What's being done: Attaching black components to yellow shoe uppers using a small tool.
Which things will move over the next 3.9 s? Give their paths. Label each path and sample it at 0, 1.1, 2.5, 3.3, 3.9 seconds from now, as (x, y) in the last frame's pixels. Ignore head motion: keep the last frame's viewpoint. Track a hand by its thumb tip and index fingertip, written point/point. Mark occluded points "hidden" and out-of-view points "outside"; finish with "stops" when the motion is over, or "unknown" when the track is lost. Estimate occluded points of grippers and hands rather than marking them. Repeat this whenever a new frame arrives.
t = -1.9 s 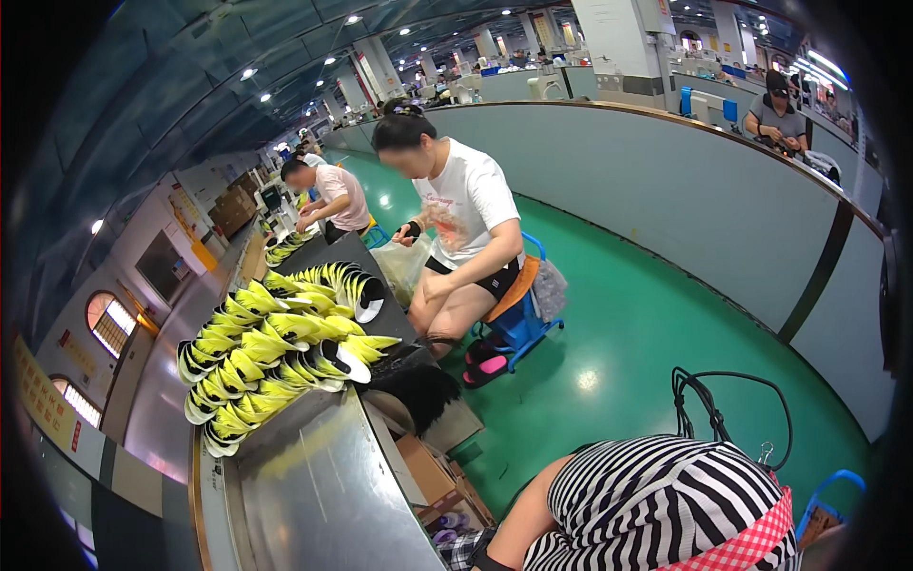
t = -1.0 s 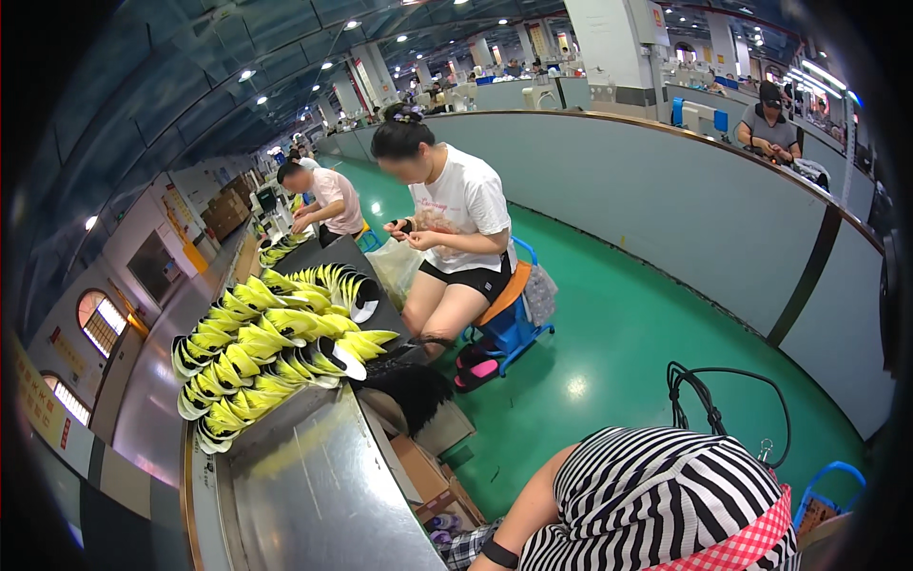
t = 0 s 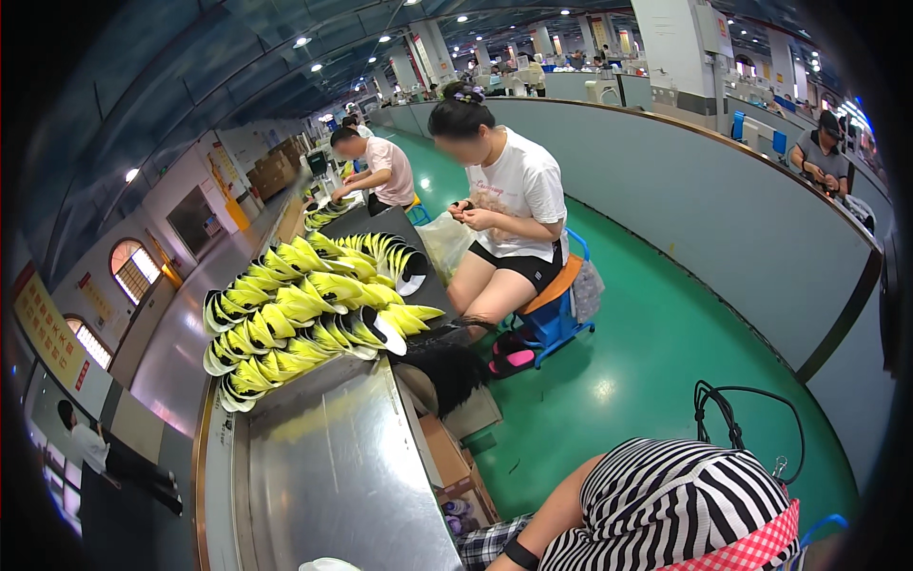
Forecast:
left hand: (564, 466)/(549, 459) (568, 471)/(554, 464) outside outside outside

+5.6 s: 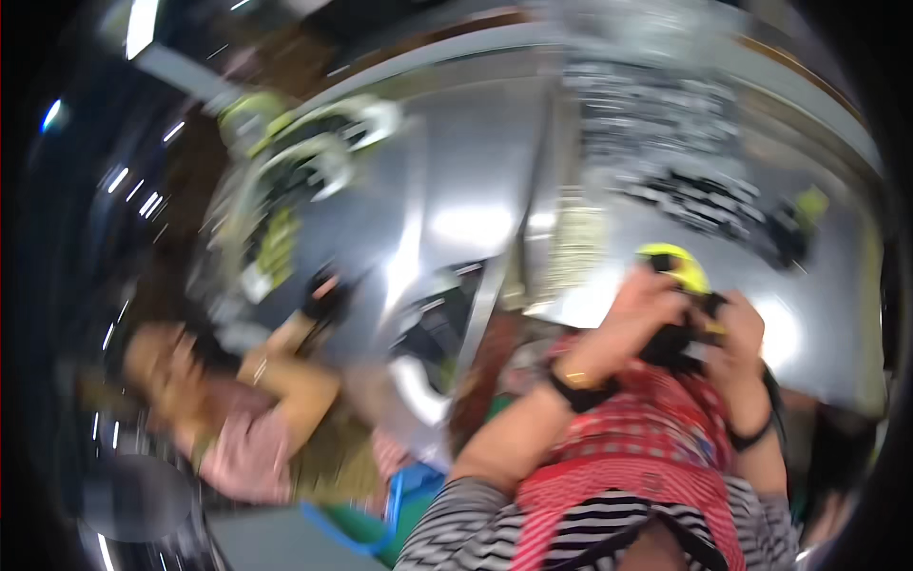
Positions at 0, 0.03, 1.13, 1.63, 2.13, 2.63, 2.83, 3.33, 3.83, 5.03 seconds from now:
yellow and black shoe upper: (673, 300) (676, 300) (684, 303) (688, 306) (707, 295) (686, 319) (694, 314) (697, 310) (698, 306) (697, 329)
small black and yellow thread snips: (712, 323) (718, 317) (791, 273) (769, 296) (762, 301) (788, 325) (793, 324) (776, 293) (731, 311) (712, 328)
left hand: (677, 296)/(676, 266) (686, 300)/(685, 270) (693, 320)/(681, 304) (671, 286)/(675, 277) (725, 328)/(715, 291) (676, 310)/(676, 303) (694, 308)/(693, 288) (715, 303)/(715, 295) (708, 299)/(704, 290) (702, 307)/(700, 301)
right hand: (697, 314)/(706, 309) (702, 315)/(708, 305) (770, 268)/(768, 266) (744, 278)/(742, 284) (735, 281)/(737, 281) (769, 311)/(766, 318) (774, 308)/(771, 315) (752, 281)/(751, 282) (718, 310)/(732, 300) (715, 333)/(729, 323)

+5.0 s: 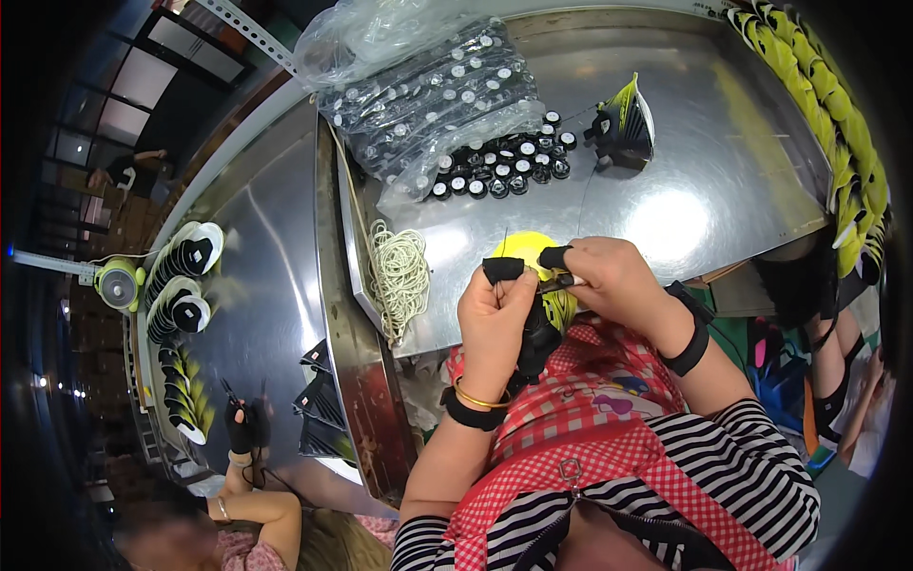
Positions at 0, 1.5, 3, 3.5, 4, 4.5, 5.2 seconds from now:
yellow and black shoe upper: (538, 297) (491, 291) (520, 306) (530, 306) (527, 308) (520, 311) (518, 311)
small black and yellow thread snips: (561, 281) (574, 216) (540, 266) (556, 279) (558, 260) (555, 271) (570, 268)
left hand: (531, 274)/(525, 270) (543, 254)/(534, 254) (506, 266)/(504, 260) (523, 268)/(521, 265) (527, 281)/(528, 277) (506, 279)/(511, 273) (513, 275)/(513, 270)
right hand: (568, 283)/(575, 267) (548, 231)/(547, 227) (558, 271)/(555, 254) (565, 276)/(558, 265) (572, 266)/(569, 257) (554, 279)/(564, 261) (534, 287)/(535, 281)

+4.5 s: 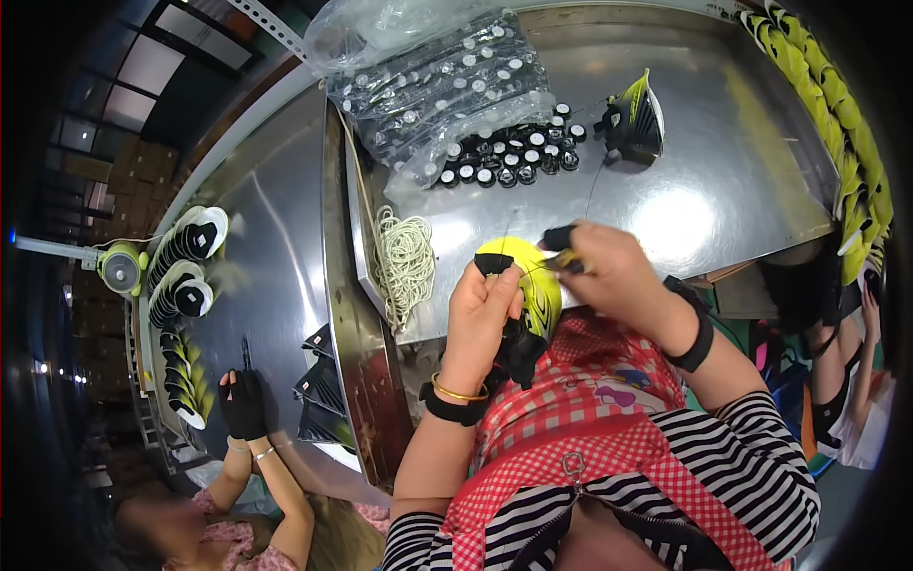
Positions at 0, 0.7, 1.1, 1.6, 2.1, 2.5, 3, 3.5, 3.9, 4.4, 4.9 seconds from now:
yellow and black shoe upper: (526, 303) (524, 302) (531, 306) (526, 304) (515, 307) (542, 314) (517, 327) (517, 323) (512, 324) (514, 317) (514, 317)
small black and yellow thread snips: (562, 264) (577, 261) (554, 284) (555, 270) (584, 233) (566, 250) (587, 234) (590, 241) (563, 291) stops
left hand: (513, 270)/(518, 265) (521, 266)/(521, 261) (530, 273)/(530, 268) (534, 277)/(530, 279) (527, 290)/(540, 292) (538, 270)/(565, 273) (551, 254)/(564, 275) (556, 303)/(549, 297) (539, 301)/(550, 328) (555, 312)/(562, 335) (557, 316)/(566, 330)
right hand: (561, 272)/(571, 254) (541, 279)/(542, 273) (572, 284)/(562, 268) (570, 271)/(566, 257) (588, 237)/(587, 228) (560, 253)/(549, 230) (590, 235)/(567, 208) (583, 233)/(565, 223) (566, 263)/(525, 270) (573, 268)/(538, 271) (576, 271)/(541, 268)

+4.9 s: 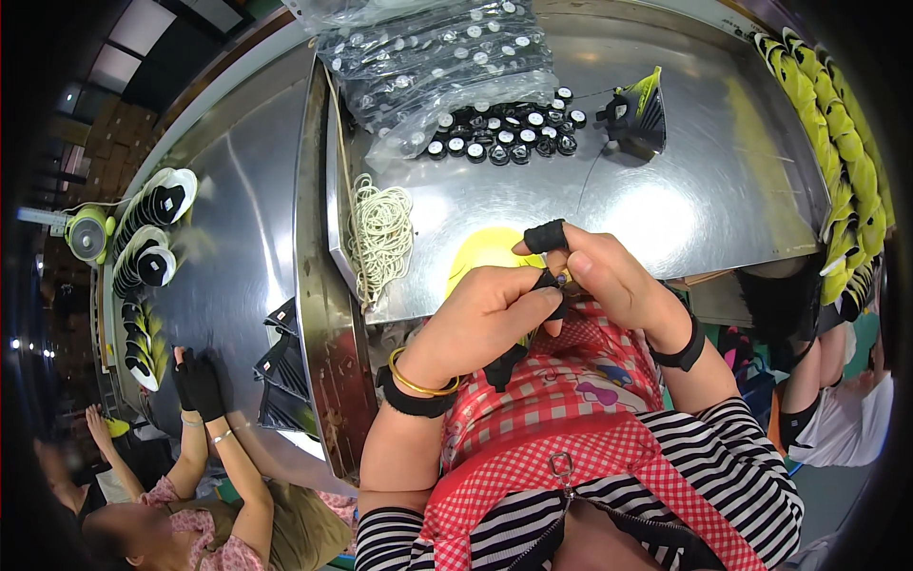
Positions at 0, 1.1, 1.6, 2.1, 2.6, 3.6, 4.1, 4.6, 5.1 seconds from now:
yellow and black shoe upper: (502, 300) (504, 282) (514, 278) (511, 282) (525, 311) (566, 305) (561, 314) (557, 312) (594, 302)
small black and yellow thread snips: (565, 280) (596, 215) (586, 248) (572, 233) (575, 224) (610, 219) (601, 259) (599, 272) (629, 229)
left hand: (550, 302)/(557, 318) (558, 293)/(537, 268) (492, 193)/(489, 200) (514, 179)/(518, 190) (544, 227)/(537, 233) (558, 336)/(562, 315) (548, 304)/(540, 292) (549, 283)/(541, 269) (603, 324)/(585, 277)
right hand: (577, 255)/(533, 249) (564, 226)/(564, 220) (552, 267)/(557, 261) (534, 250)/(535, 244) (560, 231)/(553, 204) (590, 224)/(585, 210) (583, 275)/(580, 266) (582, 295)/(588, 268) (603, 241)/(605, 233)

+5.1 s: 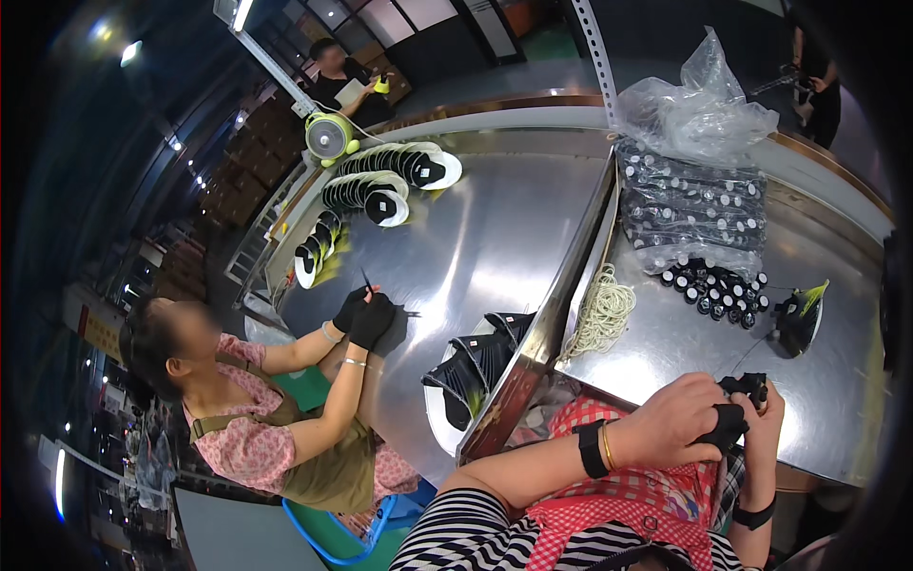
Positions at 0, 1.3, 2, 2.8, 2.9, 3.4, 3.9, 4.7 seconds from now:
yellow and black shoe upper: (725, 417) (704, 402) (742, 370) (496, 276) (485, 263) stops
yellow and black shoe upper: (796, 320) (796, 320) (796, 320) (796, 320) (796, 320) (805, 351) (751, 367) (701, 380)
small black and yellow thread snips: (758, 395) (750, 403) (793, 393) (798, 383) (814, 352) (818, 377) (785, 431) (698, 419)
left hand: (715, 446)/(722, 407) (712, 377)/(697, 379) (689, 364)/(683, 336) (548, 250)/(521, 236) (608, 266)/(583, 233) (705, 368)/(710, 342) (678, 366)/(687, 370) (682, 364)/(676, 367)
right hand: (738, 397)/(742, 392) (723, 403)/(731, 397) (777, 376)/(778, 359) (788, 371)/(796, 358) (808, 343)/(821, 326) (810, 360)/(834, 338) (763, 415)/(794, 388) (699, 421)/(703, 406)

